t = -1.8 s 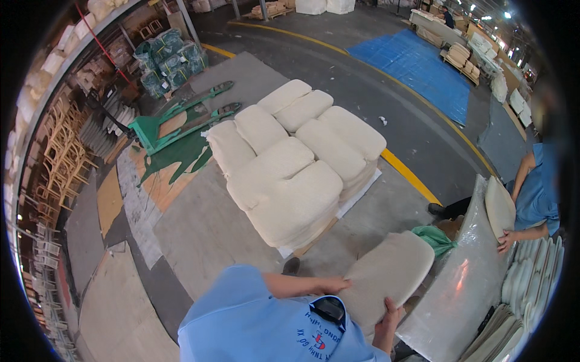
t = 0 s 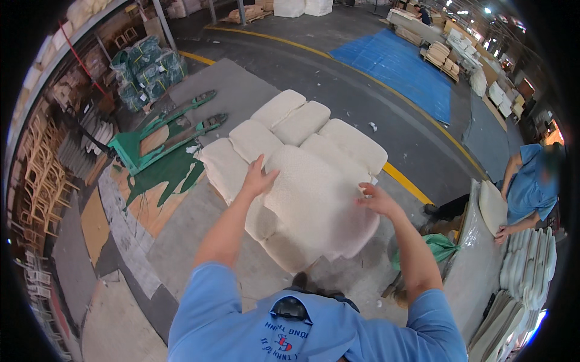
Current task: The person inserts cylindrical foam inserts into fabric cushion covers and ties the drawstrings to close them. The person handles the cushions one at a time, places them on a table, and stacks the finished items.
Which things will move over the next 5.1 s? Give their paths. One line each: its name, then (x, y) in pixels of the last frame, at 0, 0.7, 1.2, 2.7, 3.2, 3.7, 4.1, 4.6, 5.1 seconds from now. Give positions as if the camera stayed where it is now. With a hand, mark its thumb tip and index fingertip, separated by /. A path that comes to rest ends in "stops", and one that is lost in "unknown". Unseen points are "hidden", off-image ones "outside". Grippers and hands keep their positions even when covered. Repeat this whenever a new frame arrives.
beige covered cushion: (317, 201) (332, 202) stops
white foam insert: hidden hidden hidden hidden hidden hidden (525, 284) (460, 323) (460, 323)
left hand: (278, 169)/(262, 154) (321, 202)/(320, 203) (355, 250)/(354, 247) (440, 317)/(438, 311) (417, 334)/(413, 328) (420, 349)/(414, 345) (413, 351)/(409, 346) outside outside
right hand: (357, 209)/(362, 189) (335, 348)/(331, 350) outside unknown

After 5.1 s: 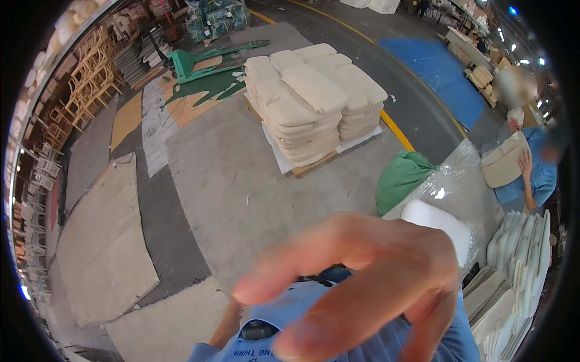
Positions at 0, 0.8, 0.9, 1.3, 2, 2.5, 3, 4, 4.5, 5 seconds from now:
left hand: (253, 283)/(254, 282) (246, 282)/(249, 285) (249, 289)/(252, 291) (245, 297)/(245, 296) (249, 243)/(248, 246) (276, 233)/(273, 235) (372, 214)/(367, 218) (414, 178)/(408, 186) (405, 174)/(396, 181) (422, 181)/(415, 189)
right hand: outside/(261, 317) (274, 352)/(165, 270) (269, 352)/(164, 270) (247, 209)/(229, 195) (244, 71)/(254, 63) (487, 69)/(487, 74) (467, 247)/(462, 253) (414, 308)/(403, 305) (420, 297)/(409, 293) (432, 290)/(421, 285)

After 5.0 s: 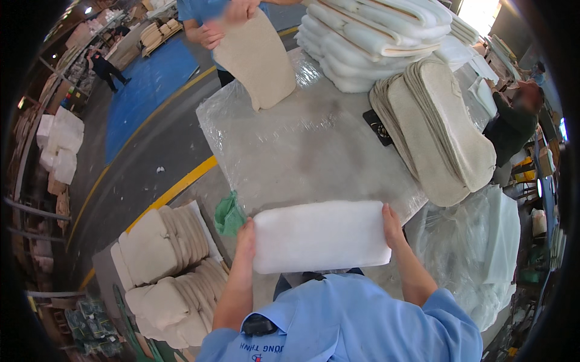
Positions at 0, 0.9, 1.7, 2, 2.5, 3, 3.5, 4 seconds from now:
white foam insert: (321, 236) (315, 244) (318, 244) (316, 242) (321, 240) (319, 244) (314, 261) (314, 265)
beige fabric cushion cover: (458, 125) (458, 125) (458, 125) (458, 122) (462, 121) (456, 121) (414, 126) (311, 189)
left hand: (248, 215)/(258, 219) (306, 258)/(308, 226) (304, 264)/(311, 241) (303, 260)/(309, 237) (309, 255)/(313, 236) (302, 258)/(307, 246) (301, 277)/(311, 265) (250, 194)/(257, 185)
right hand: (388, 203)/(378, 209) (387, 226)/(377, 228) (448, 147)/(448, 144) (447, 145)/(446, 144) (452, 144)/(450, 146) (441, 139)/(441, 142) (422, 111)/(423, 114) (371, 136)/(368, 141)

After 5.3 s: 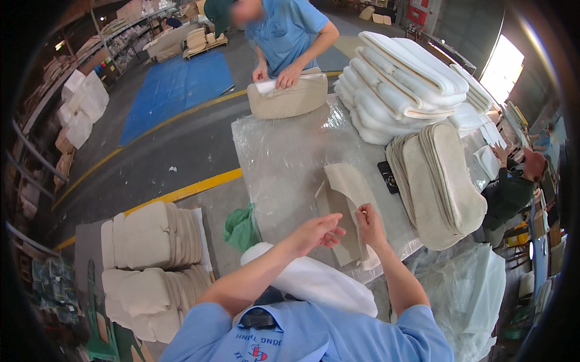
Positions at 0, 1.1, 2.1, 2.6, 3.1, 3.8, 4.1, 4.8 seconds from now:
white foam insert: (310, 281) (310, 281) (310, 281) (310, 281) (310, 281) (310, 281) (310, 281) (263, 246)
beige fabric cushion cover: (349, 213) (375, 211) (365, 299) (342, 278) (334, 280) (321, 289) (319, 282) (297, 267)
left hand: (335, 219)/(341, 220) (343, 176)/(376, 189) (322, 279)/(343, 280) (293, 270)/(303, 273) (280, 273)/(285, 270) (278, 299)/(293, 283) (267, 286)/(282, 275) (252, 258)/(266, 255)
right hand: (358, 212)/(359, 212) (411, 199)/(406, 189) (399, 278)/(404, 272) (282, 254)/(291, 257) (289, 283)/(298, 278) (273, 276)/(284, 282) (270, 279)/(281, 281) (251, 254)/(258, 253)

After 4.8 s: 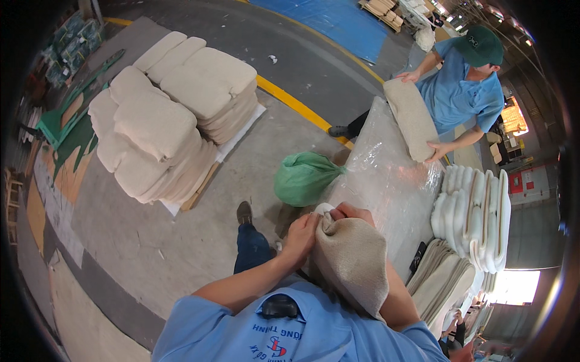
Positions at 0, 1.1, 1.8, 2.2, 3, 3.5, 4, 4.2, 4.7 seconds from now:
white foam insert: (324, 210) hidden (347, 279) (347, 288) (345, 307) stops
beige fabric cushion cover: (352, 261) (337, 255) (326, 261) (337, 257) (368, 278) (359, 293) (341, 265) (338, 262) (347, 271)
left hand: (314, 213)/(322, 221) (316, 217)/(315, 206) (313, 213)/(326, 206) (310, 210)/(324, 210) (379, 198)/(388, 198) (356, 281)/(346, 286) (386, 251)/(382, 260) (358, 236)/(351, 239) (377, 267)/(369, 271)
right hand: (332, 215)/(334, 218) (344, 210)/(343, 207) (340, 321)/(355, 313) (346, 317)/(355, 315) (355, 312)/(363, 314) (324, 311)/(341, 309) (328, 304)/(334, 314) (326, 300)/(329, 315) (333, 302)/(337, 311)

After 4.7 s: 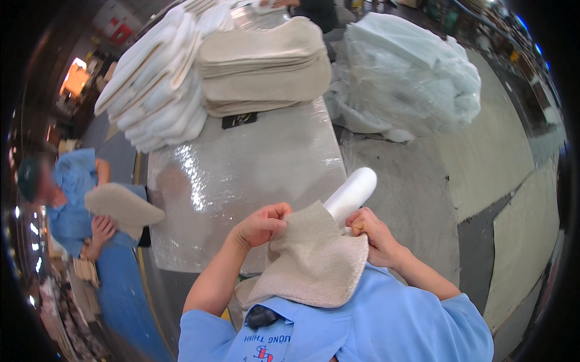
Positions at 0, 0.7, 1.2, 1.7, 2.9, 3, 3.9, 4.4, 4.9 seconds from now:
white foam insert: (347, 199) (347, 199) (347, 199) (347, 199) (349, 179) (350, 177) (351, 177) (348, 193) (352, 191)
beige fabric cushion cover: (313, 260) (301, 258) (303, 254) (297, 249) (316, 223) (318, 219) (313, 198) (310, 221) (313, 220)
left hand: (286, 222)/(295, 220) (331, 211)/(324, 226) (342, 221)/(330, 225) (340, 227)/(321, 235) (345, 199)/(344, 189) (347, 195)/(344, 186) (348, 169)/(349, 179) (343, 190)/(343, 196) (354, 190)/(347, 200)
right hand: (349, 241)/(357, 235) (343, 239)/(347, 216) (339, 239)/(344, 219) (336, 236)/(327, 238) (346, 208)/(346, 204) (348, 204)/(348, 201) (357, 179)/(351, 185) (354, 200)/(350, 206) (356, 199)/(351, 207)

